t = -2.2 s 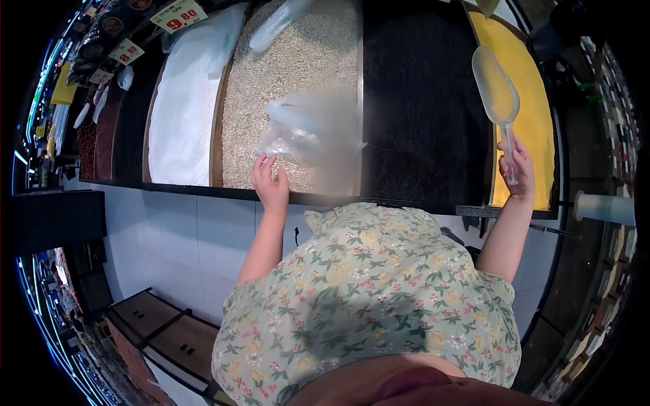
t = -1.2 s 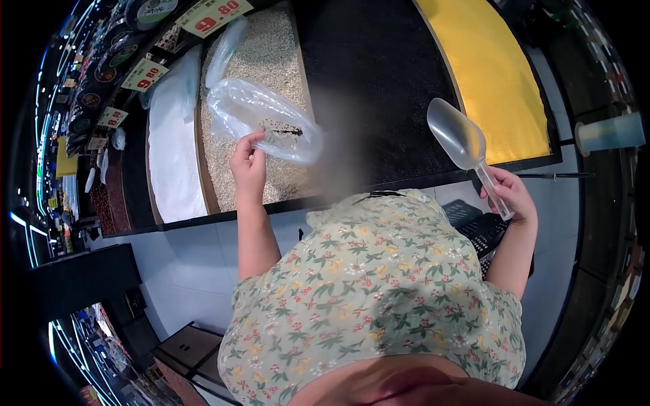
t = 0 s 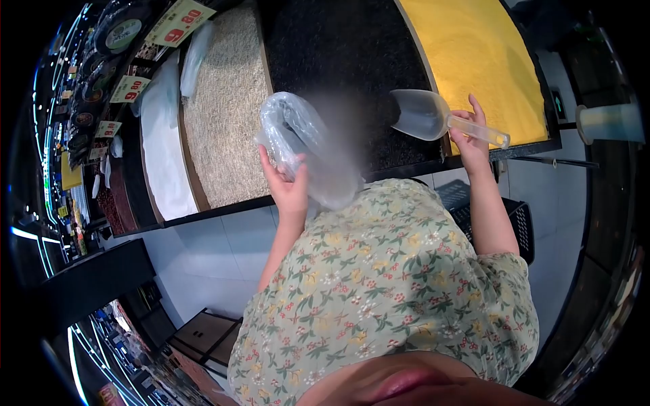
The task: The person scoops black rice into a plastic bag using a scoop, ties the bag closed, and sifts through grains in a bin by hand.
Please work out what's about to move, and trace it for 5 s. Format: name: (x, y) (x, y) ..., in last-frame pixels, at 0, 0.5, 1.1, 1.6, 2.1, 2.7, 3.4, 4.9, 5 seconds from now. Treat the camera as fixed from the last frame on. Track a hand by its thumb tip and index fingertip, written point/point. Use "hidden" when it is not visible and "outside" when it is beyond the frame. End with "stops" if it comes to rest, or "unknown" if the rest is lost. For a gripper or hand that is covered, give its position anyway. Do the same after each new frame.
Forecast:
clear plastic scoop: (434, 117) (414, 109) (391, 93) (398, 93) (382, 108) (354, 163) (424, 92) (387, 90) (377, 99)
left hand: (303, 166)/(262, 147) (306, 164)/(298, 153) (305, 154)/(297, 143) (311, 147)/(303, 133) (322, 141)/(313, 125) (310, 149)/(299, 130) (304, 153)/(292, 138) (295, 162)/(286, 144) (294, 162)/(285, 144)
right hand: (451, 128)/(462, 100) (427, 103)/(423, 94) (414, 89)/(404, 80) (436, 93)/(420, 80) (411, 101)/(396, 87) (345, 173)/(325, 143) (443, 88)/(444, 77) (420, 86)/(408, 73) (402, 92)/(392, 78)

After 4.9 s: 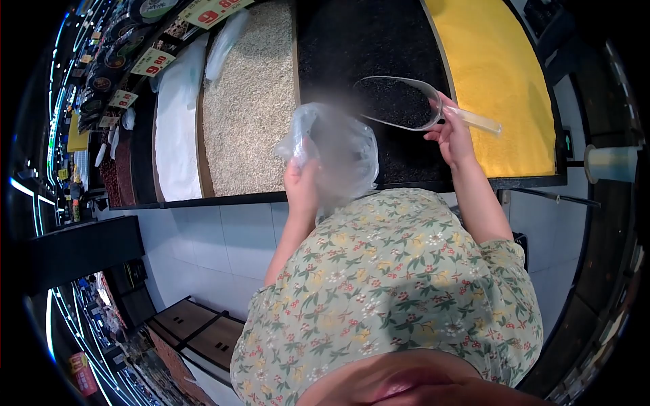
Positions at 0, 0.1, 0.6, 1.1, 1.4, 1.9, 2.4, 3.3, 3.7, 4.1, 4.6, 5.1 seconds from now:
clear plastic scoop: (414, 106) (404, 113) (362, 170) (457, 114) (469, 117) (421, 77) (415, 78) (373, 129) (361, 167) (413, 121) (407, 123) (393, 88)
left hand: (315, 161)/(308, 142) (315, 162)/(308, 143) (313, 162)/(301, 142) (318, 161)/(308, 141) (321, 158)/(311, 140) (321, 158)/(307, 139) (319, 158)/(307, 139) (315, 164)/(302, 143) (311, 166)/(305, 152) (314, 164)/(305, 151) (313, 164)/(307, 151) (308, 165)/(294, 146)
right hand: (446, 106)/(436, 93) (429, 109)/(421, 95) (352, 172)/(341, 153) (472, 125)/(478, 103) (477, 120)/(486, 106) (425, 76)/(429, 70) (430, 83)/(430, 74) (386, 131)/(381, 109) (358, 174)/(346, 159) (442, 116)/(435, 105) (428, 110)/(420, 118) (413, 77)/(411, 83)

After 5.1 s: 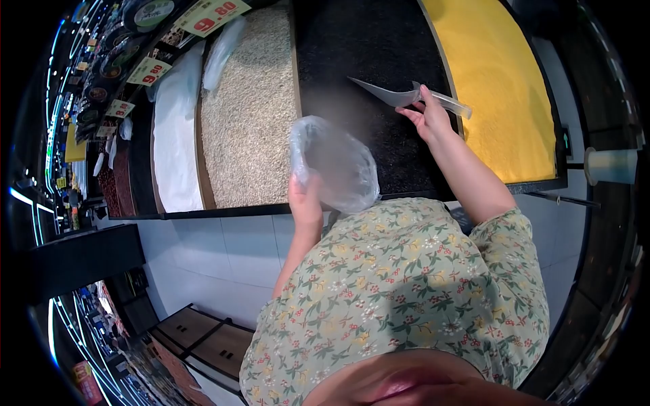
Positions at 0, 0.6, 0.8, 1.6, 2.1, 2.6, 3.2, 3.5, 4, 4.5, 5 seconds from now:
clear plastic scoop: (401, 96) (412, 87) (417, 93) (359, 163) (395, 156) (441, 163) (422, 121) (424, 117) (426, 125) (370, 179) (428, 122)
right hand: (422, 86)/(418, 91) (432, 95)/(431, 87) (443, 104)/(440, 94) (366, 175)/(357, 156) (402, 172)/(400, 149) (467, 149)/(464, 148) (437, 118)/(436, 114) (447, 121)/(444, 113) (457, 128)/(452, 118) (380, 188)/(372, 170) (438, 138)/(445, 116)

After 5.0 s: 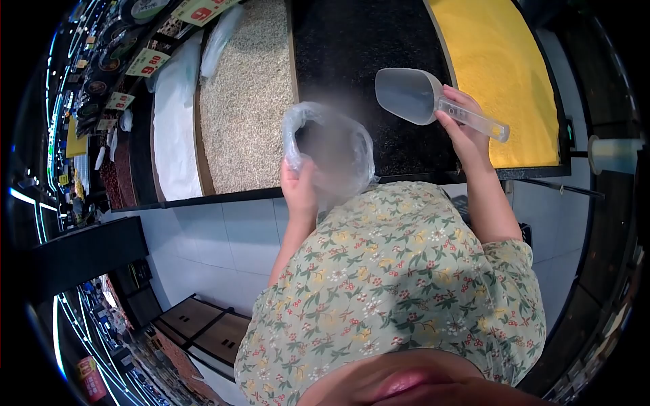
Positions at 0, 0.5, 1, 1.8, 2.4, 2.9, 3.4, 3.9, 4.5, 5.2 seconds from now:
clear plastic scoop: (425, 99) (415, 91) (409, 92) stops
clear plastic bag: (323, 152) (328, 153) (324, 153) (308, 153) (303, 145) (305, 139) (295, 140) (272, 159) (257, 162) (262, 185)
right hand: (435, 116)/(443, 94) (418, 99)/(424, 84) (396, 143)/(392, 143) (357, 118)/(351, 117) (364, 95)/(354, 90) (389, 85)/(378, 68) (337, 134)/(340, 93) (311, 157)/(312, 153) (320, 188)/(323, 154) (283, 209)/(266, 173)

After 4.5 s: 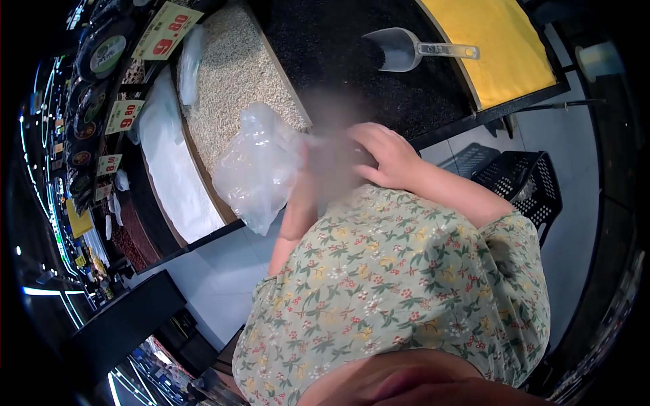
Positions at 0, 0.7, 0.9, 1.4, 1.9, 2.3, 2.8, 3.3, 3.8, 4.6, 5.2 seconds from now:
clear plastic bag: (284, 162) (298, 183) (320, 203) (277, 209) (277, 201) (268, 211) (295, 193) (302, 184) (220, 279) (302, 210) (306, 192)
left hand: (302, 143)/(318, 133) (303, 159)/(311, 143) (316, 198)/(315, 168) (281, 211)/(264, 197) (248, 227)/(243, 217) (229, 246)/(223, 237) (293, 211)/(273, 191) (301, 222)/(306, 213) (264, 221)/(267, 213) (275, 216)/(274, 198) (322, 202)/(296, 186)
right hand: (358, 168)/(350, 133) (328, 202)/(298, 170) (316, 188)/(293, 175) (296, 207)/(286, 190) (313, 174)/(308, 170) (315, 169)/(304, 167) (320, 170)/(309, 165) (302, 157)/(292, 153) (206, 269)/(204, 266) (288, 211)/(281, 205) (313, 182)/(303, 177)

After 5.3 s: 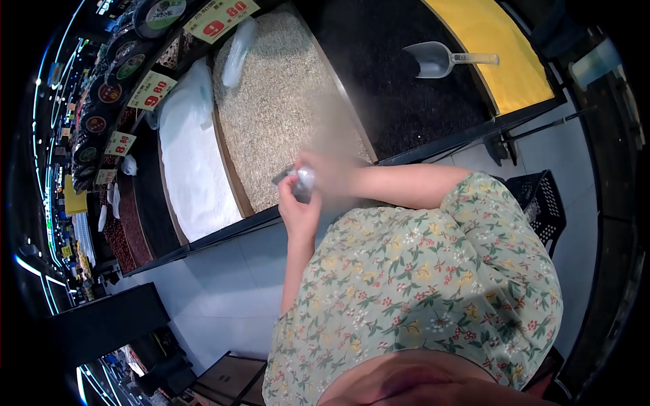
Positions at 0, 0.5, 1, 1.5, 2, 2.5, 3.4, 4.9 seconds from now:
clear plastic bag: (302, 181) (304, 184) (309, 182) (310, 182) (306, 186) (307, 188) (325, 48) (346, 50)
left hand: (316, 190)/(295, 178) (299, 185)/(295, 180) (301, 180)/(294, 174) (305, 184)/(300, 176) (304, 182)/(300, 186) (299, 180)/(293, 185) (276, 178)/(282, 176) (260, 185)/(250, 180)
right hand: (310, 174)/(301, 168) (307, 183)/(302, 172) (305, 182)/(301, 179) (309, 175)/(298, 172) (312, 186)/(302, 180) (309, 184)/(303, 178) (331, 20)/(322, 20) (413, 146)/(413, 141)

